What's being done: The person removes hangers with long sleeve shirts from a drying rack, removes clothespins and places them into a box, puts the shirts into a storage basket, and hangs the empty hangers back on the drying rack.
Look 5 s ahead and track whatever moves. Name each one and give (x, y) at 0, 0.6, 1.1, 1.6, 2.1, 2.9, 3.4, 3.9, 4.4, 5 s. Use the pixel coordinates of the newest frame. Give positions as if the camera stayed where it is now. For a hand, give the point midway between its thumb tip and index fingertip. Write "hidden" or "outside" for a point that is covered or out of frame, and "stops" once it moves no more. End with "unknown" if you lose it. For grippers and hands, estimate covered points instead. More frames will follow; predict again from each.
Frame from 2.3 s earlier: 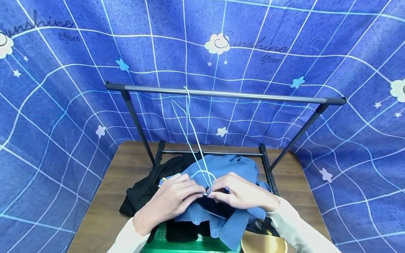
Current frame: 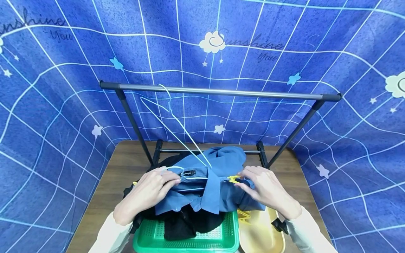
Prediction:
yellow clothespin: (234, 179) (232, 179) (236, 176) (247, 175) (257, 179) (258, 211) (251, 225) (246, 227) (245, 233) (245, 233)
right hand: (233, 181) (235, 182) (237, 180) (247, 179) (258, 183) (258, 213) (251, 227) (248, 230) (244, 232) (243, 225)

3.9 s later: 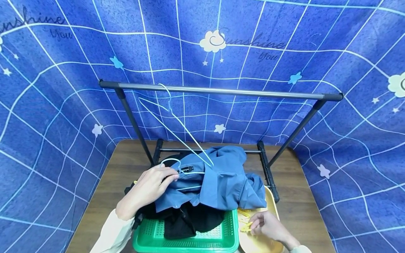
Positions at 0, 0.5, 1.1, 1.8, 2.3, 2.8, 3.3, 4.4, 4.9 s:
blue long-sleeve shirt: (212, 183) (212, 183) (212, 183) (212, 183) (206, 192) (206, 193) (205, 190) (205, 187) (205, 185)
light blue wire hanger: (180, 176) (181, 175) (182, 176) (183, 176) (186, 178) (187, 180) (189, 180) (194, 179) (196, 179)
left hand: (174, 177) (174, 177) (175, 177) (175, 178) (178, 179) (179, 181) (153, 168) (140, 188) (138, 188)
right hand: (248, 230) (244, 232) (243, 225) (220, 201) (193, 176) (193, 180) (194, 178) (198, 177) (198, 176)

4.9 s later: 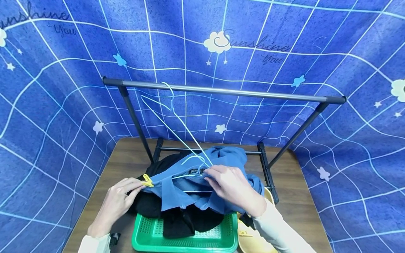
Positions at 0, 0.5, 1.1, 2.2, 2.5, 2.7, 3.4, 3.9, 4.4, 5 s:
blue long-sleeve shirt: (206, 186) (221, 180) (221, 179) (220, 178) (220, 178) (220, 177) (219, 176) (223, 176) (204, 187) (209, 184)
light blue wire hanger: (198, 179) (203, 173) (202, 175) (202, 174) (203, 173) (203, 173) (202, 173) (186, 177) (196, 180) (198, 177)
yellow clothespin: (148, 181) (148, 181) (149, 180) (147, 177) (147, 177) (146, 176) (153, 177) (168, 178) (201, 174) (246, 182)
right hand: (200, 176) (159, 185) (141, 182) (144, 183) (143, 182) (142, 181) (146, 181) (159, 178) (198, 174) (244, 183)

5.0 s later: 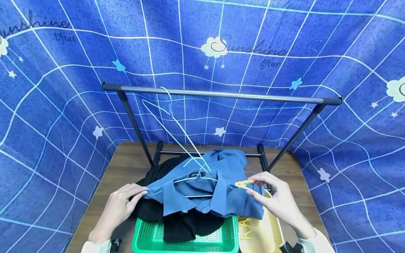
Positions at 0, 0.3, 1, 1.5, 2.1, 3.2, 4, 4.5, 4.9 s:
yellow clothespin: (244, 185) (255, 197) (256, 236) (253, 244) (249, 245) stops
left hand: (141, 191) (141, 192) (141, 192) (141, 193) (141, 192) (141, 192) (141, 192) (158, 179) (180, 180)
right hand: (243, 186) (255, 198) (255, 235) (252, 245) (251, 242) (221, 183) (219, 182) stops

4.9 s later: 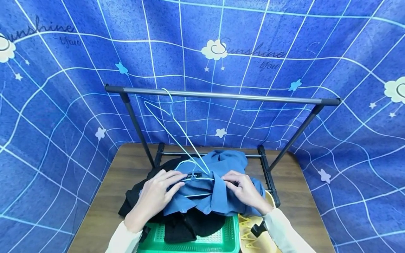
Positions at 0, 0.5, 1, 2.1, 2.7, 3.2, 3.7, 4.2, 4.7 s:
light blue wire hanger: (193, 181) (189, 181) (187, 181) (181, 180) (178, 180) (179, 179) (185, 181) (188, 180) (182, 178)
left hand: (181, 180) (182, 181) (180, 182) (174, 181) (171, 181) (170, 181) (179, 182) (182, 182) (173, 179)
right hand: (217, 181) (216, 182) (218, 181) (231, 180) (235, 180) (240, 180) stops

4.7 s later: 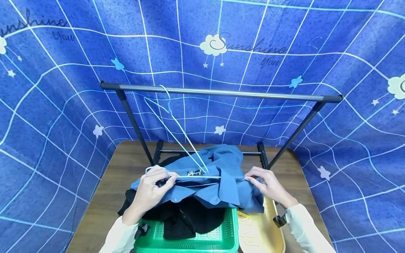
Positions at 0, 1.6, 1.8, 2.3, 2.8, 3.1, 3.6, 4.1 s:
light blue wire hanger: (180, 177) (179, 166) (177, 172) (179, 176) (181, 178) (182, 179) (183, 179) (185, 182)
left hand: (171, 178) (157, 171) (160, 172) (166, 174) (170, 175) (172, 178) (175, 178) (161, 184)
right hand: (241, 179) (236, 184) (235, 185) (235, 182) (230, 165) (211, 174) (204, 177) (206, 178)

